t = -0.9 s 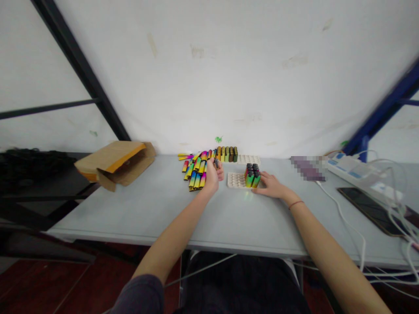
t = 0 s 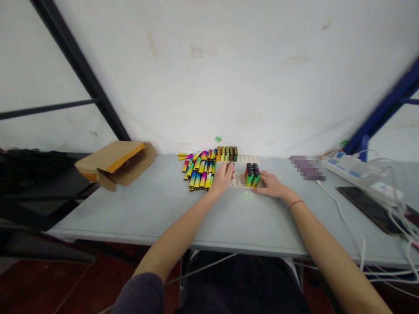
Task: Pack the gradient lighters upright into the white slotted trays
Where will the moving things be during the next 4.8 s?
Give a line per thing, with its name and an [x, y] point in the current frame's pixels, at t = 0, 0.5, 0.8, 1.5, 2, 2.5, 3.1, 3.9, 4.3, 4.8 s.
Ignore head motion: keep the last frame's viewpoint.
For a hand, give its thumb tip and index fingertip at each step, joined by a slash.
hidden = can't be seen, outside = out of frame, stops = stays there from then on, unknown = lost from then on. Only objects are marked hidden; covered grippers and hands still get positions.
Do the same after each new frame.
orange-yellow gradient lighter: [228, 167] [238, 171] [240, 170] stops
red-yellow gradient lighter: [185, 166] [185, 166] [185, 166] [185, 166] [185, 166] [184, 156] [225, 167] [221, 169] [219, 169] [223, 169]
left hand: [234, 164]/[233, 168] [240, 171]/[242, 170] [240, 170]/[242, 166] [213, 157]/[217, 151] [185, 165]/[183, 168] [185, 159]/[186, 154] [225, 157]/[227, 162] [219, 158]/[224, 170] [217, 158]/[221, 169] [220, 155]/[224, 168]

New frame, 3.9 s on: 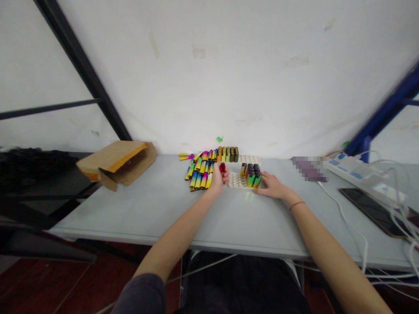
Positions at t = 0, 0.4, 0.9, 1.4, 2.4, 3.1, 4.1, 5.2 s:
red-yellow gradient lighter: [223, 169] [220, 169] [224, 169] [224, 170] [242, 171] stops
green-yellow gradient lighter: hidden hidden hidden hidden hidden hidden [193, 157] [225, 172]
left hand: [221, 158]/[225, 170] [218, 158]/[222, 169] [221, 155]/[225, 169] [222, 158]/[226, 169] [242, 173]/[246, 168] [207, 160]/[209, 158] [193, 148]/[195, 154] [222, 164]/[225, 173]

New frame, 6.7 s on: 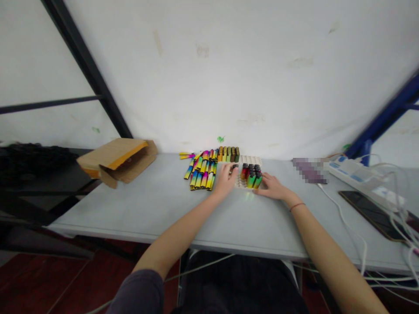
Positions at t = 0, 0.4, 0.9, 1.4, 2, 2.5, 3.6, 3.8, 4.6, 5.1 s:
green-yellow gradient lighter: [232, 170] [240, 174] [244, 174] [244, 174] [244, 174] [244, 174] [244, 174] [244, 174] [244, 174] hidden
blue-yellow gradient lighter: [189, 172] [189, 172] [189, 172] [189, 172] [187, 170] [190, 153] [223, 169] [223, 169] [238, 173] [243, 174]
left hand: [237, 168]/[237, 167] [243, 175]/[245, 172] [241, 175]/[247, 169] [208, 156]/[212, 154] [190, 171]/[189, 174] [199, 149]/[196, 151] [220, 164]/[225, 171] [221, 158]/[224, 172] [245, 171]/[242, 173] [246, 180]/[247, 173]

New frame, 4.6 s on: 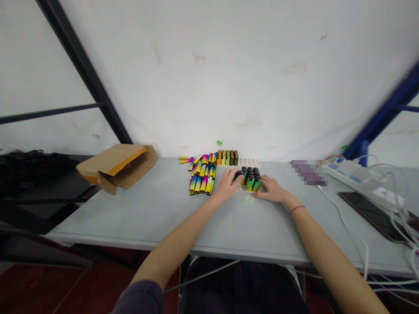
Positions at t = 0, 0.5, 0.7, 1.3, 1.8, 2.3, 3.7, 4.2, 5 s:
green-yellow gradient lighter: hidden hidden hidden hidden [194, 165] [212, 161] [221, 172] [222, 172] [239, 178]
left hand: [244, 175]/[241, 177] [245, 183]/[246, 177] [244, 182]/[245, 178] [202, 161]/[203, 162] [194, 164]/[194, 165] [220, 156]/[218, 161] [219, 159]/[224, 173] [219, 162]/[223, 173] [245, 181]/[245, 177]

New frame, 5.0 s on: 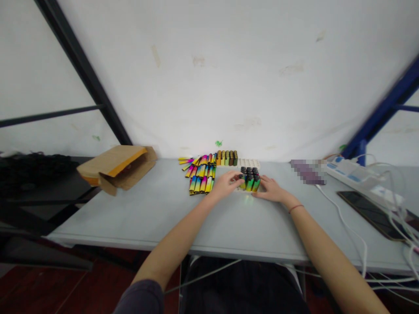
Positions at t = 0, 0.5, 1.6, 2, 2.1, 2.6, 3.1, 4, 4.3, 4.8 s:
magenta-yellow gradient lighter: [187, 167] [187, 167] [188, 170] [203, 161] [208, 162] [221, 171] [219, 172] [219, 173] [219, 173] [228, 171]
left hand: [244, 181]/[244, 177] [244, 183]/[245, 180] [189, 173]/[188, 175] [208, 162]/[205, 161] [214, 161]/[209, 161] [224, 159]/[225, 172] [218, 158]/[221, 172] [216, 159]/[220, 173] [215, 161]/[220, 173] [233, 170]/[233, 168]

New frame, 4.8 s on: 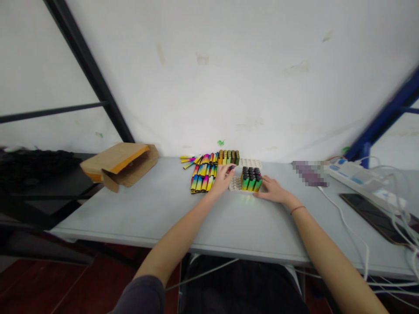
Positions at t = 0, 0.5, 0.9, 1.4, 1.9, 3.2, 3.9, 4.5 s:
magenta-yellow gradient lighter: [230, 170] [236, 172] stops

